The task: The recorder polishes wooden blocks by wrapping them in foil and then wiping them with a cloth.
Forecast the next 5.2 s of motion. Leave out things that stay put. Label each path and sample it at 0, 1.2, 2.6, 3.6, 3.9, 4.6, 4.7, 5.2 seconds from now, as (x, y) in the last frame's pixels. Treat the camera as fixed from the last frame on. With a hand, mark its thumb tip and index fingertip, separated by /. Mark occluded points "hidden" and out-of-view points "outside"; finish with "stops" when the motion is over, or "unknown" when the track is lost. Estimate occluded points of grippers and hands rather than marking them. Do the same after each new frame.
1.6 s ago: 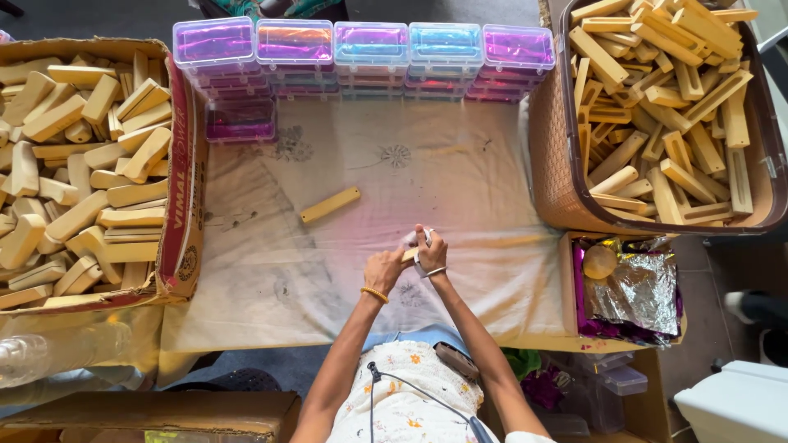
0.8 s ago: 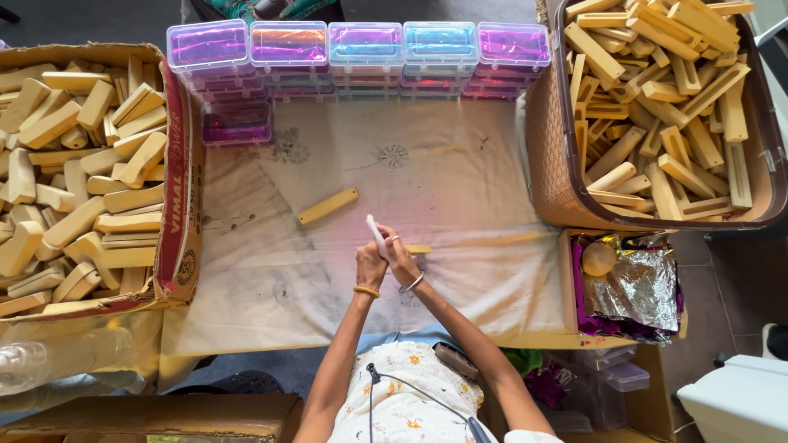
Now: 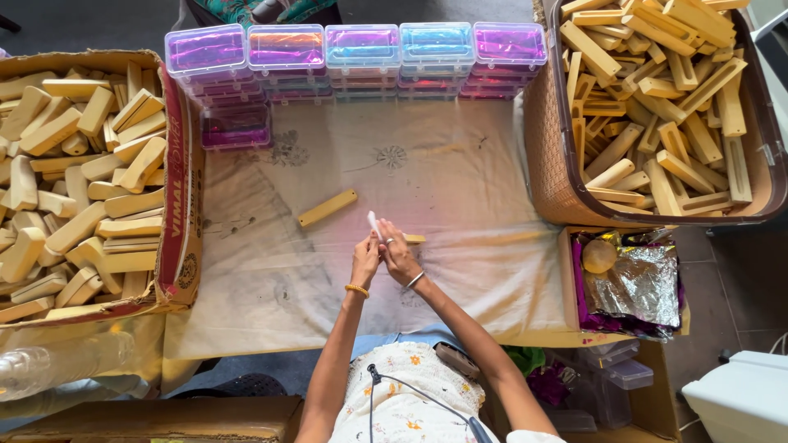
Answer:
slotted wooden block: (399, 240) (385, 236) (381, 249) (384, 244) (384, 244) (404, 239) (402, 241) (399, 246)
small white cloth: (376, 228) (416, 251) (441, 222) (452, 238) (450, 237) (385, 236) (384, 238) (410, 245)
left hand: (375, 233)/(383, 237) (370, 247)/(359, 235) (367, 260)/(364, 254) (365, 260)/(362, 253) (365, 260)/(361, 252) (379, 236)/(391, 243) (370, 235)/(388, 242) (366, 236)/(385, 242)
right hand: (384, 244)/(382, 223) (421, 246)/(430, 243) (466, 226)/(466, 225) (451, 249)/(458, 245) (459, 238)/(474, 235) (386, 254)/(387, 237) (384, 256)/(379, 237) (410, 240)/(401, 236)

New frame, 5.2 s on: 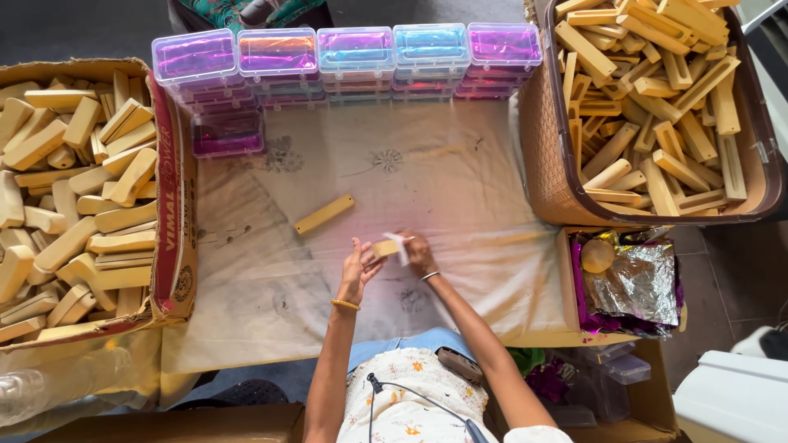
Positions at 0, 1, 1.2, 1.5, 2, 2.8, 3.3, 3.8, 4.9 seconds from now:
slotted wooden block: (388, 247) (385, 251) (387, 249) (384, 257) (377, 253) (373, 249) (378, 246) (351, 235) (386, 257)
left hand: (354, 239)/(374, 244) (380, 238)/(390, 251) (380, 243)/(384, 241) (377, 246)/(378, 249) (362, 239)/(370, 239) (353, 234)/(361, 234) (350, 238)/(361, 237) (353, 241)/(358, 238) (396, 258)/(391, 261)
right hand: (399, 241)/(390, 237) (392, 244)/(388, 236) (400, 245)/(396, 236) (385, 258)/(386, 246) (385, 263)/(397, 250) (390, 261)/(393, 249) (400, 234)/(413, 232) (392, 248)/(392, 239) (392, 255)/(395, 239)

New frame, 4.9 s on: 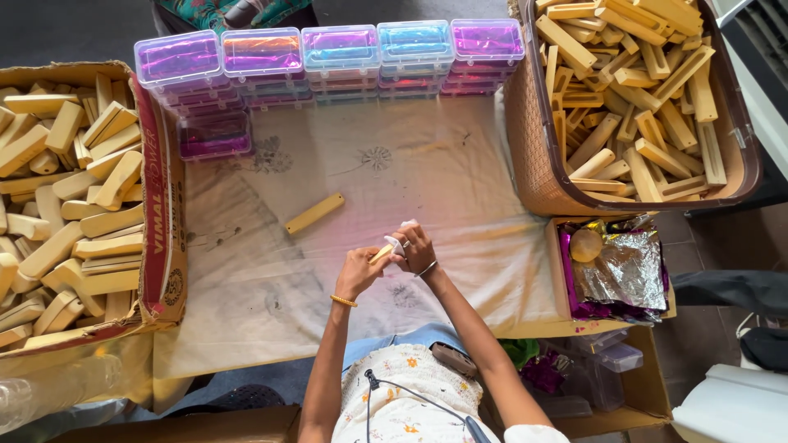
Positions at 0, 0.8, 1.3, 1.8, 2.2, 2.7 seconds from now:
slotted wooden block: (382, 255) (395, 243) (391, 238) (411, 235) (397, 235) (386, 241)
slotted wooden block: (314, 213) (314, 213) (314, 213) (312, 214) (355, 233) (378, 241)
small white cloth: (398, 241) (431, 228) (462, 219) stops
left hand: (392, 255)/(388, 258) (384, 250)/(385, 251) (388, 258)/(384, 245) (307, 233)/(290, 220) (358, 248)/(363, 250) (382, 265)/(381, 264)
right hand: (388, 252)/(391, 236) (442, 220)/(442, 219) (402, 236)/(393, 239) (423, 232)/(405, 244) (398, 243)/(393, 243) (383, 256)/(389, 245)

